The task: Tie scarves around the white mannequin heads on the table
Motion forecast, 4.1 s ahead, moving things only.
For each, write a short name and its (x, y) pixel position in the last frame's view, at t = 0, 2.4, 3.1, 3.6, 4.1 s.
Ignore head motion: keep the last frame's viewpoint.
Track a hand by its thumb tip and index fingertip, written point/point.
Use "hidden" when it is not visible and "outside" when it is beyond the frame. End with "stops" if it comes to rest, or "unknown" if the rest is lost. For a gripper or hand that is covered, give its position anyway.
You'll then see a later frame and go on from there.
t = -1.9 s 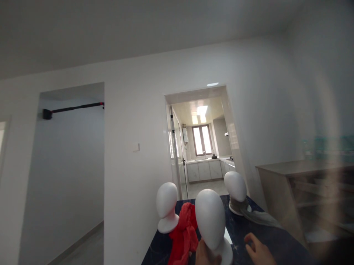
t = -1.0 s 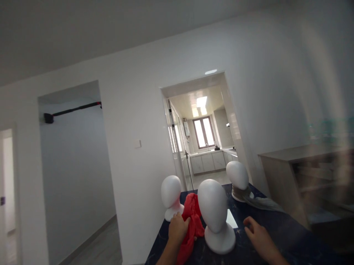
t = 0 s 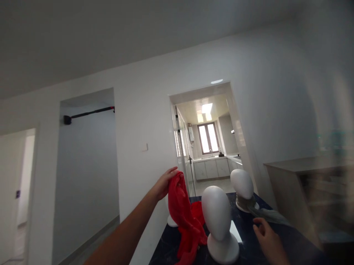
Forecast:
coral red scarf: (186, 221) (245, 238) (229, 236) (217, 245) (217, 247)
left hand: (179, 171)/(179, 169) (205, 233)/(204, 230) (215, 245)/(215, 236) (212, 244)/(214, 233) (214, 248)/(216, 248)
right hand: (253, 224)/(253, 222) (240, 225)/(241, 228) (228, 247)/(224, 244) (225, 250)/(220, 245) (227, 251)/(222, 250)

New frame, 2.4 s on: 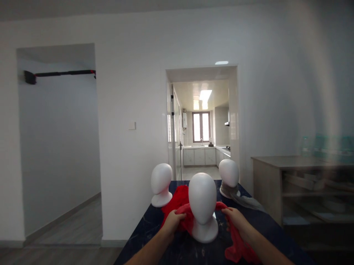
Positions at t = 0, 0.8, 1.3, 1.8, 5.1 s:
coral red scarf: (226, 223) (210, 219) (197, 226) (198, 228) (192, 229)
left hand: (187, 216)/(187, 213) (196, 227)/(197, 219) (193, 226)/(196, 216) (195, 229)/(196, 230) (188, 229)/(184, 234)
right hand: (222, 211)/(222, 213) (208, 229)/(204, 226) (205, 232)/(201, 227) (206, 233)/(201, 231) (204, 235)/(202, 227)

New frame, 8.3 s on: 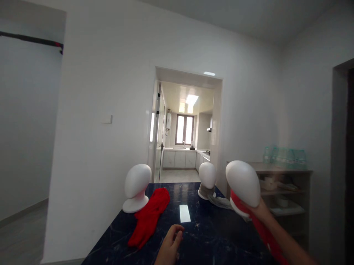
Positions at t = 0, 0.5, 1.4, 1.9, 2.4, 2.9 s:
white mannequin head: (243, 188) (234, 191) (219, 196) stops
coral red scarf: (257, 222) (249, 226) (235, 232) stops
bright red scarf: (149, 216) (149, 216) (154, 212) (169, 240) (168, 251) (174, 244)
left hand: (182, 229)/(184, 232) (182, 229)/(184, 235) (144, 234)/(144, 228) outside (158, 220)/(150, 229) (159, 198)/(158, 203)

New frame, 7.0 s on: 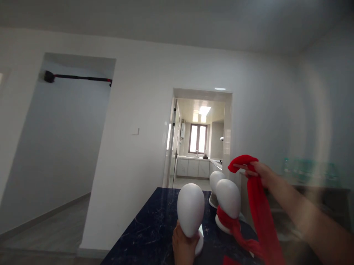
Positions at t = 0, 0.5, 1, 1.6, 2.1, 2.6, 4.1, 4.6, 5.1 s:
bright red scarf: (259, 206) (233, 205) (207, 204) (203, 212) (200, 227) (207, 217) (206, 232) (204, 245) (215, 241)
left hand: (195, 235)/(182, 222) (179, 194)/(177, 188) (196, 197)/(197, 201) (192, 236)/(195, 212) (193, 212)/(192, 222) (185, 225)/(191, 211) (172, 226)/(172, 221) (192, 241)/(183, 229) (193, 240)/(183, 229)

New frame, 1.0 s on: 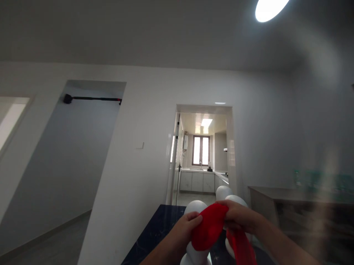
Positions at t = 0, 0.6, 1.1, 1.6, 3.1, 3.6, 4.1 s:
bright red scarf: (216, 225) (212, 234) (210, 253) (216, 241) (216, 260) outside outside
left hand: (203, 216)/(205, 221) (201, 264)/(202, 234) (201, 235)/(201, 247) (193, 251)/(199, 234) (178, 252)/(178, 247) outside/(190, 256) outside/(190, 256)
right hand: (221, 223)/(214, 215) (210, 218)/(212, 222) (215, 239)/(205, 245) (229, 253)/(224, 249) unknown

